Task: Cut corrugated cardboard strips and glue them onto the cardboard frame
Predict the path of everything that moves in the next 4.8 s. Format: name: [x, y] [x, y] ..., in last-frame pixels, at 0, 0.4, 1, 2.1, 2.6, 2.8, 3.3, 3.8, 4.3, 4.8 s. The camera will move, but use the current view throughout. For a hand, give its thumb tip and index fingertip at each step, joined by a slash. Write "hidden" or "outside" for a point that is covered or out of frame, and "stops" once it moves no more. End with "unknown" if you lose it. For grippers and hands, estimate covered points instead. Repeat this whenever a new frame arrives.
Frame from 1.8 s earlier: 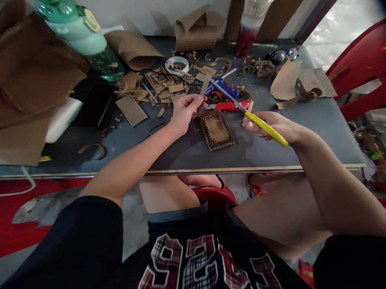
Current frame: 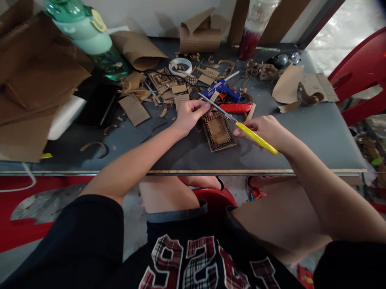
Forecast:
scissors with yellow and red handles: [238, 124] [247, 115] [280, 111] [282, 108] [262, 99] [257, 105] [244, 121] [243, 124] [244, 125] [245, 126]
narrow corrugated cardboard strip: [212, 100] [211, 107] [205, 104] [199, 100] [196, 96] [204, 92] [209, 91] [210, 94] stops
left hand: [214, 102]/[213, 110] [210, 98]/[212, 104] [203, 110]/[208, 102] [209, 97]/[201, 99] [208, 96]/[200, 95] [212, 89]/[205, 91] [217, 95]/[211, 97] [216, 98]/[210, 98] [219, 96]/[214, 103] [222, 98]/[214, 104]
right hand: [227, 131]/[243, 140] [240, 119]/[256, 128] [276, 119]/[296, 113] [285, 119]/[294, 119] [261, 107]/[258, 117] unknown

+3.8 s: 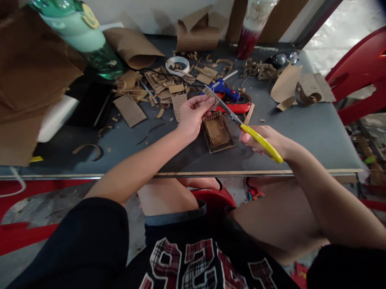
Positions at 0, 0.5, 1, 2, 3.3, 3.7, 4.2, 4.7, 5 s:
scissors with yellow and red handles: [242, 125] [244, 127] [244, 128] [246, 130] stops
narrow corrugated cardboard strip: [209, 94] [209, 95] [210, 95] [211, 97] [212, 99] [212, 100] [214, 101] [217, 107] [217, 106]
left hand: [214, 98]/[208, 99] [217, 96]/[212, 104] [220, 98]/[213, 104] [222, 99]/[213, 108] [222, 100]/[211, 111] [222, 102]/[212, 112] [222, 100]/[213, 111] stops

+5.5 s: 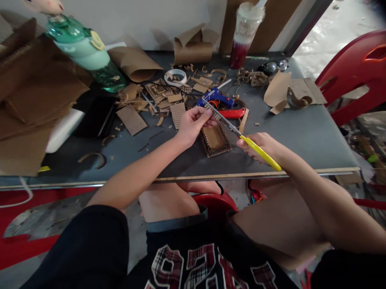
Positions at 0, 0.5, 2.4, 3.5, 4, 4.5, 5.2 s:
narrow corrugated cardboard strip: [213, 112] [207, 109] [202, 101] [203, 105] [209, 113] [203, 102] [205, 106]
left hand: [215, 108]/[209, 117] [214, 107]/[206, 116] [203, 101]/[196, 111] [204, 105]/[208, 99] [217, 115]/[213, 113] [208, 101]/[206, 109] [213, 111]/[214, 119]
right hand: [231, 141]/[250, 152] [226, 142]/[248, 152] [230, 136]/[240, 147] [238, 133]/[240, 144] [236, 135]/[239, 145] unknown

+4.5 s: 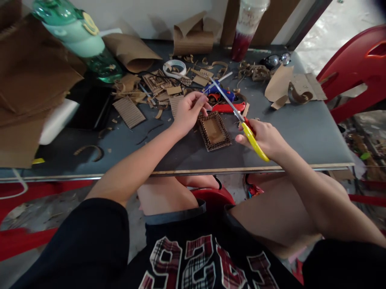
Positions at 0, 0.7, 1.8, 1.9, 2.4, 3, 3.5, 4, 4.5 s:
scissors with yellow and red handles: [241, 125] [238, 129] [269, 109] stops
blue hot glue gun: [217, 91] [217, 91] [217, 91] [217, 91] [217, 91] [219, 66] [222, 76] stops
narrow corrugated cardboard strip: [204, 95] [206, 98] [202, 108] [211, 120] hidden hidden [179, 101] [194, 106] [195, 106]
left hand: [209, 93]/[206, 102] [214, 103]/[214, 112] [211, 106]/[210, 108] [217, 120]/[215, 119] [210, 137]/[204, 139] [210, 136]/[203, 138] [186, 101]/[188, 99] [196, 109]/[195, 105] [199, 108]/[196, 107]

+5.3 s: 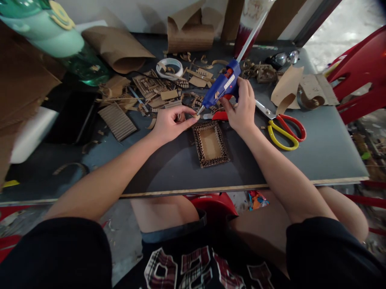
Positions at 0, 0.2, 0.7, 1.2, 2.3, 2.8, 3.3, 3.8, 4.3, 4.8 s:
blue hot glue gun: [223, 84] [223, 84] [222, 85] [225, 83] [224, 95] [221, 100] [217, 103] [215, 105] [215, 106] [226, 104]
narrow corrugated cardboard strip: [192, 116] [193, 116] [191, 117] [189, 118] [179, 115] [184, 122] [186, 124] stops
left hand: [198, 119]/[195, 116] [199, 119]/[195, 116] [199, 120]/[195, 116] [197, 116]/[192, 116] [187, 113]/[189, 113] [196, 123]/[193, 123] [196, 124]/[193, 124] [195, 124]/[193, 124] [196, 124]/[194, 124] [198, 125]/[196, 124]
right hand: [219, 101]/[227, 79] [219, 101]/[226, 80] [218, 99]/[227, 81] [221, 96]/[229, 77] [219, 105]/[222, 88] [220, 109]/[219, 93] [220, 108]/[217, 96] [220, 108]/[213, 97] [220, 107]/[212, 94] [232, 98]/[218, 86]

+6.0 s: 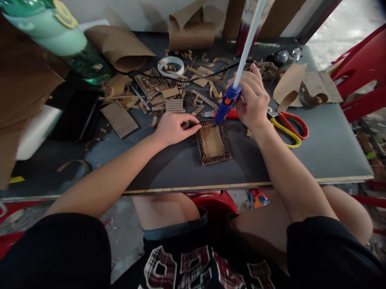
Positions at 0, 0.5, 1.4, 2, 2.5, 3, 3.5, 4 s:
blue hot glue gun: [229, 102] [236, 87] [220, 90] stops
narrow corrugated cardboard strip: [190, 124] [190, 124] [190, 114] [194, 113] [196, 113] [199, 122] [192, 122] [194, 122]
left hand: [200, 126]/[199, 124] [200, 126]/[198, 124] [194, 117]/[190, 107] [190, 114]/[193, 108] [191, 119]/[198, 121] [207, 131]/[205, 116] [201, 122]/[202, 116] [201, 123]/[202, 118]
right hand: [238, 94]/[220, 86] [236, 91]/[235, 67] [227, 90]/[228, 73] [214, 120]/[216, 124] [212, 122]/[214, 128] [203, 122]/[209, 124] [210, 105]/[210, 108] [273, 133]/[275, 123]

